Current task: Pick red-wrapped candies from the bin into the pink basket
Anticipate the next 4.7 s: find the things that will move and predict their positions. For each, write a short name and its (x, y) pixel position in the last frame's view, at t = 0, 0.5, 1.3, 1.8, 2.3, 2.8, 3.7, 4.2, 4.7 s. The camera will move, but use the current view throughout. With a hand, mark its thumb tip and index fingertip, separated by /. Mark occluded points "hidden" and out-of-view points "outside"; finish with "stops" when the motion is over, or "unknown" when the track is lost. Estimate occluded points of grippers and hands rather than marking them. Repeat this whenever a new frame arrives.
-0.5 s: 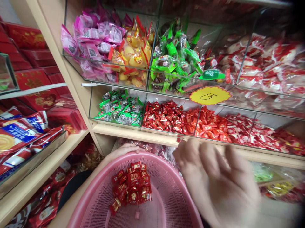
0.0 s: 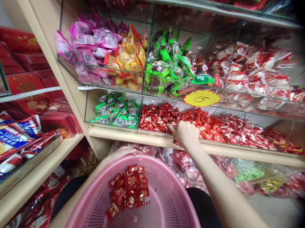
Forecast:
red-wrapped candy: hidden hidden (137, 177) (126, 179) (122, 176) (117, 174) (121, 178) hidden hidden
right hand: (170, 125)/(178, 130) (166, 128)/(177, 128) (137, 181)/(142, 176) (129, 176)/(132, 175) (122, 176)/(121, 178) (128, 169)/(129, 174) (131, 162)/(132, 165) (167, 129)/(168, 133) (182, 132)/(184, 131)

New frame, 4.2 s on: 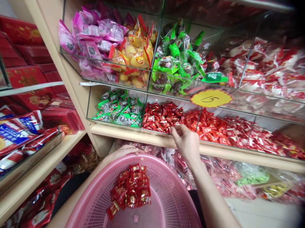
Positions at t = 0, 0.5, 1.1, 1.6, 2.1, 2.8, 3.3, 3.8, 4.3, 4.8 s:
pink plastic basket: (135, 204) (134, 208) (135, 209) (135, 208) (133, 208) (133, 210) (133, 210) (133, 209) (134, 205) (134, 204)
red-wrapped candy: hidden hidden (143, 150) (139, 163) (139, 162) (135, 168) stops
right hand: (172, 129)/(172, 133) (186, 133)/(188, 131) (154, 154)/(152, 159) (149, 167)/(149, 170) (148, 166)/(146, 168) (146, 191)/(149, 195) (147, 190)/(148, 196) (145, 191)/(151, 197) (166, 141)/(167, 146) (176, 129)/(178, 128)

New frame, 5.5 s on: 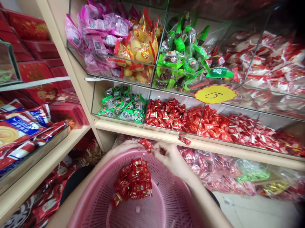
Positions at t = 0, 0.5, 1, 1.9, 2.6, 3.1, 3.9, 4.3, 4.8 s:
red-wrapped candy: (146, 145) (141, 186) (140, 186) (140, 186) (142, 187) (156, 184) (150, 184) (136, 192) (137, 189)
right hand: (154, 152)/(154, 156) (151, 188)/(152, 192) (146, 183)/(152, 187) (149, 182)/(153, 187) (147, 186)/(151, 190) (166, 187)/(162, 183) (157, 190)/(158, 195) (140, 191)/(146, 197) (144, 184)/(148, 193)

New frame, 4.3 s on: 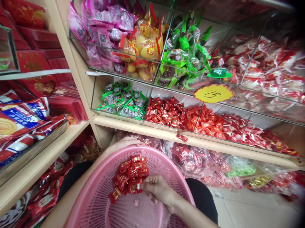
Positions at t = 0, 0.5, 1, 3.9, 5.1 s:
red-wrapped candy: (136, 186) (136, 183) (137, 177) stops
right hand: (139, 185)/(145, 191) (143, 178)/(147, 186) (136, 203)/(136, 207) (144, 176)/(146, 178) (180, 119)/(175, 118)

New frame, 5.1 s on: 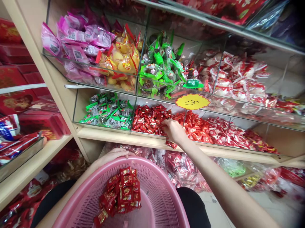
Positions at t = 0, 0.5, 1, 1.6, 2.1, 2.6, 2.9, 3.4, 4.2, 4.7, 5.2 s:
pink plastic basket: hidden hidden (125, 206) (124, 203) (122, 210) (121, 212) (121, 213) (121, 213) (125, 200) (126, 200) (123, 212)
red-wrapped candy: hidden (163, 126) (157, 130) (143, 146) (122, 171) (109, 186) (107, 190) (110, 184) (114, 181) stops
red-wrapped candy: hidden hidden hidden hidden hidden hidden hidden hidden hidden (149, 127) (131, 154)
right hand: (167, 127)/(162, 126) (167, 126)/(163, 125) (162, 128)/(161, 124) (150, 145)/(149, 140) (127, 168)/(126, 163) (114, 189)/(112, 186) (116, 189)/(109, 193) (119, 184)/(112, 183) (149, 128)/(151, 125) (154, 128)/(153, 127) (140, 153)/(138, 156)

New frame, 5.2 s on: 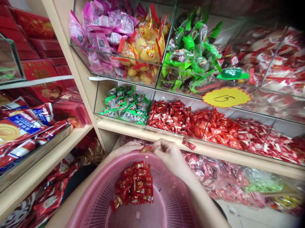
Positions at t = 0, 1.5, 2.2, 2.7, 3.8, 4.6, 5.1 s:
pink plastic basket: (136, 203) (133, 208) (133, 207) hidden (140, 181) (140, 182) (139, 197)
red-wrapped candy: (147, 149) (114, 185) (115, 184) (118, 180) stops
right hand: (156, 150)/(154, 152) (119, 180)/(119, 182) (120, 173)/(121, 174) (159, 126)/(158, 132) (201, 120)/(196, 132) (173, 126)/(172, 124) (174, 126)/(174, 120)

